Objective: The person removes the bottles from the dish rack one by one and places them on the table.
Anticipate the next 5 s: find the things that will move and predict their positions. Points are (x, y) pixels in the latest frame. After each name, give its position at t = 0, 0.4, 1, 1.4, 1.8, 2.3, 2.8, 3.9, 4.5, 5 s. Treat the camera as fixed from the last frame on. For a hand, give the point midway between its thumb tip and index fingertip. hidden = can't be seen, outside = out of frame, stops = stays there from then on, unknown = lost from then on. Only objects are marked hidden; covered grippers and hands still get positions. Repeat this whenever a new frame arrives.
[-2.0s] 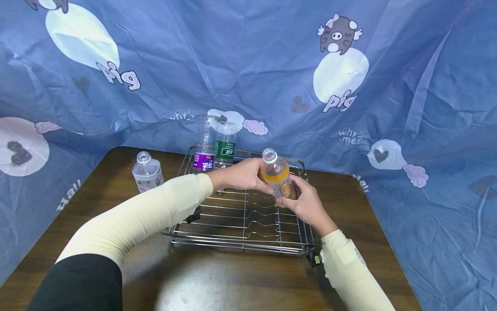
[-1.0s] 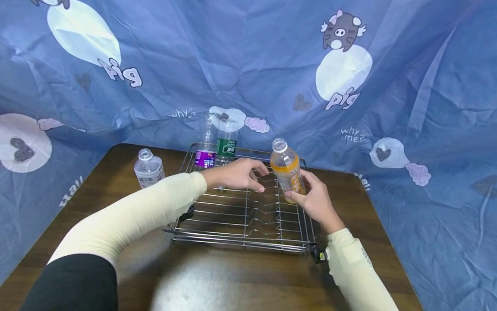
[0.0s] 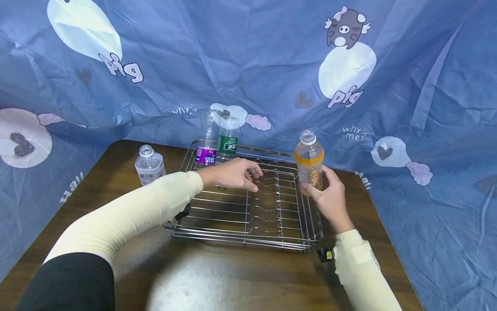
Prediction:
clear bottle with orange label: (310, 164) (317, 164) (337, 165) (341, 168) (343, 170) (344, 172) (339, 174) (336, 178) (334, 181) (333, 184)
left hand: (257, 182) (255, 184) (255, 186) (253, 187) (251, 186) (250, 177) (244, 174) (234, 173) (225, 177) (221, 178)
right hand: (303, 173) (309, 174) (323, 175) (325, 177) (326, 179) (325, 181) (322, 185) (320, 190) stops

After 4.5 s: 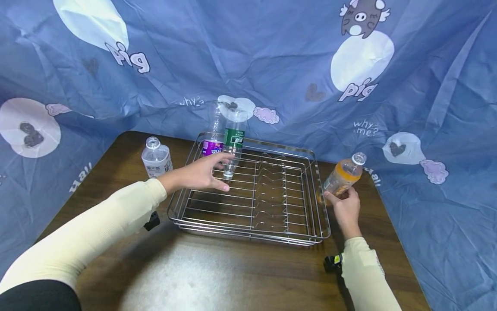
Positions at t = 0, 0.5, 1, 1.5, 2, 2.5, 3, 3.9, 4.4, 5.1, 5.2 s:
clear bottle with orange label: (342, 178) (339, 181) (337, 182) (334, 181) (332, 183) (333, 184) (332, 185) (330, 185) (312, 163) stops
left hand: (231, 171) (227, 172) (225, 174) (222, 176) (220, 176) stops
right hand: (325, 188) (325, 189) (325, 192) (323, 192) (321, 194) (321, 194) (321, 194) (325, 195) (340, 190) (341, 178) (342, 177)

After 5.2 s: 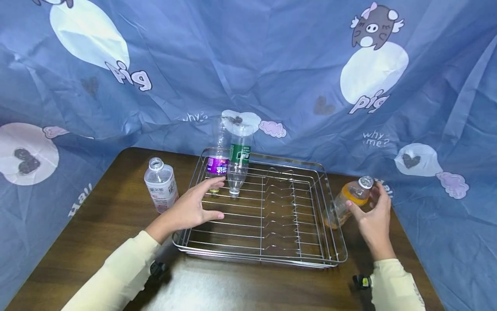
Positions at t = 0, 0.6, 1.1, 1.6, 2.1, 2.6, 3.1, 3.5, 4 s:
right hand: (355, 190) (357, 183) (355, 173) (350, 172) (333, 171) (304, 170) (296, 170) (289, 172) (283, 175)

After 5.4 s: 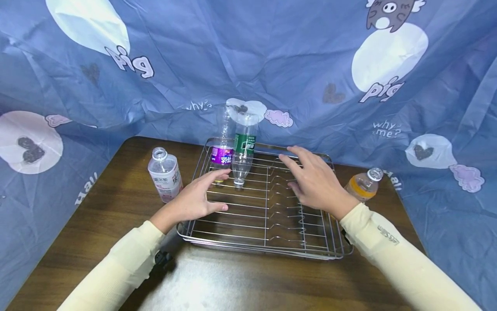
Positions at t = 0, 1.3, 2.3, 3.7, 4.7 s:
right hand: (280, 168) (273, 167) (267, 166) (263, 164) (263, 163)

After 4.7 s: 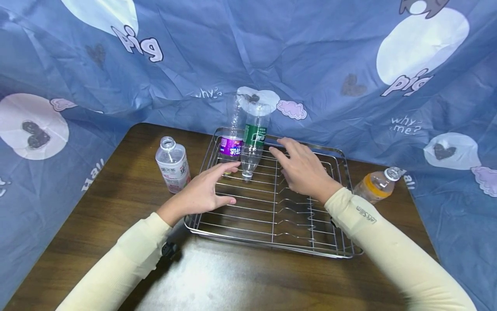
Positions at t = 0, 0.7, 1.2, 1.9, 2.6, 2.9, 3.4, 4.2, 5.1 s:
right hand: (274, 158) (273, 155) (273, 154) (269, 153) (268, 147) (267, 145) (267, 146) (262, 146) (258, 146)

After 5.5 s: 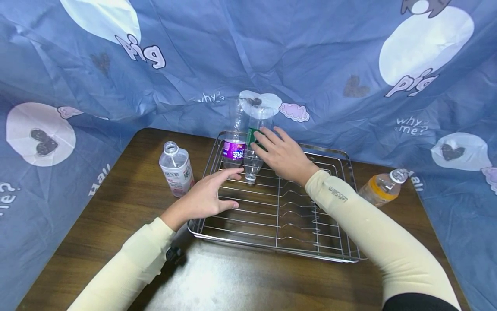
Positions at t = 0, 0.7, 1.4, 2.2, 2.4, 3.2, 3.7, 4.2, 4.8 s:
clear bottle with green label: (257, 141) (257, 141) (257, 141) (257, 141) (257, 141) (261, 141) (262, 142) (265, 148) (272, 150)

